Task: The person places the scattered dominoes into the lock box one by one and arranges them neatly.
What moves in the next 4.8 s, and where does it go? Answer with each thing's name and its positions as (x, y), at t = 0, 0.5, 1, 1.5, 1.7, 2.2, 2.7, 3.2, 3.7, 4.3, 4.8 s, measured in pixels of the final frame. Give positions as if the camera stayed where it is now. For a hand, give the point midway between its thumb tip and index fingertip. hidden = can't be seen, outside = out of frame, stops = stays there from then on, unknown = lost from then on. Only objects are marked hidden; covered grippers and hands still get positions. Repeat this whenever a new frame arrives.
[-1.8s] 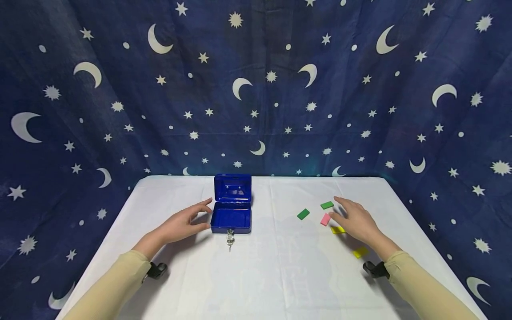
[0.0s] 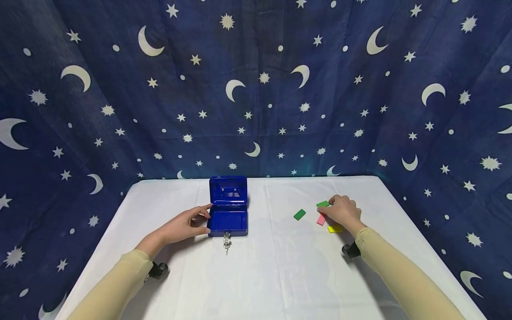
green domino: (322, 204) (323, 204) (322, 204) (322, 204) (322, 204) (322, 204) (322, 204) (316, 197) (284, 199) (254, 206) (230, 211)
right hand: (328, 208) (329, 208) (327, 206) (328, 206) (328, 206) (328, 206) (327, 206) (320, 199) (288, 200) (257, 208) (233, 212)

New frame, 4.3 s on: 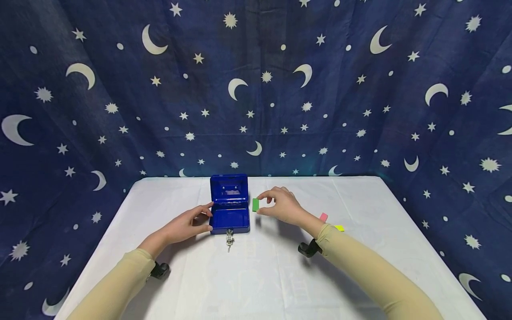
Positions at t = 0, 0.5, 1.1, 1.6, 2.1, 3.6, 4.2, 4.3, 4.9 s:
green domino: (255, 204) (231, 209) (221, 211) (218, 216) stops
right hand: (258, 207) (235, 210) (224, 213) (220, 218) (219, 220) (218, 218) (230, 206) (234, 205) (271, 204)

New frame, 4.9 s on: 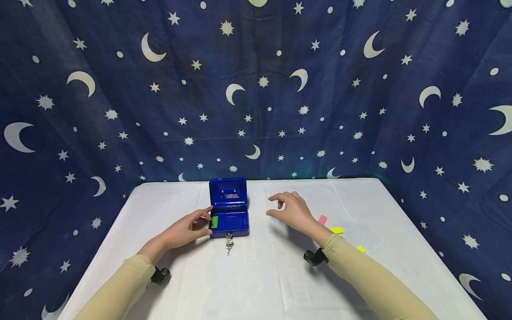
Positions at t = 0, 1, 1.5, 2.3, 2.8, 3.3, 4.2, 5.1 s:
right hand: (270, 207) (312, 219) (306, 220) (304, 219) stops

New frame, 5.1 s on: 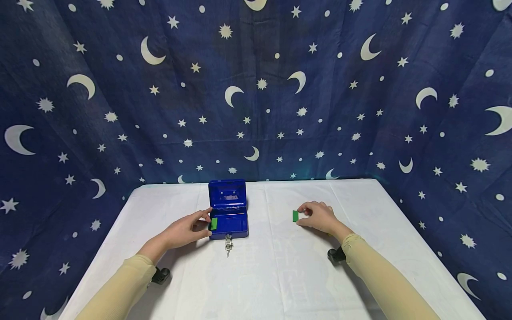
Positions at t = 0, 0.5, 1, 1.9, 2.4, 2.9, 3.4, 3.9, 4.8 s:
green domino: (295, 216) (295, 215) (284, 207) (249, 210) (234, 213) (226, 216) (221, 222) stops
right hand: (300, 218) (299, 218) (287, 209) (253, 212) (238, 215) (229, 219) (224, 224) stops

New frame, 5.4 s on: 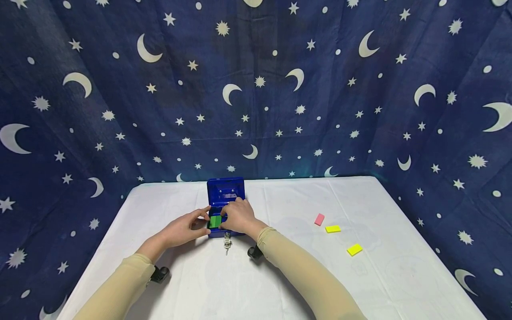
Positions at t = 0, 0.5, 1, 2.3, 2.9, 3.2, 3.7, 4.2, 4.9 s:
right hand: (220, 223) (221, 221) (233, 216) (329, 211) (326, 221) stops

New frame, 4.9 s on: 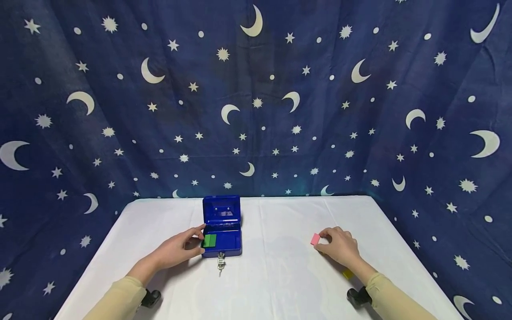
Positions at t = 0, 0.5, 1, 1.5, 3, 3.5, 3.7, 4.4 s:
pink domino: (315, 239) (315, 239) (315, 238) (316, 238) (262, 227) (242, 226) (235, 227) (221, 235)
right hand: (320, 243) (321, 243) (321, 243) (321, 242) (266, 229) (246, 228) (238, 230) (224, 236)

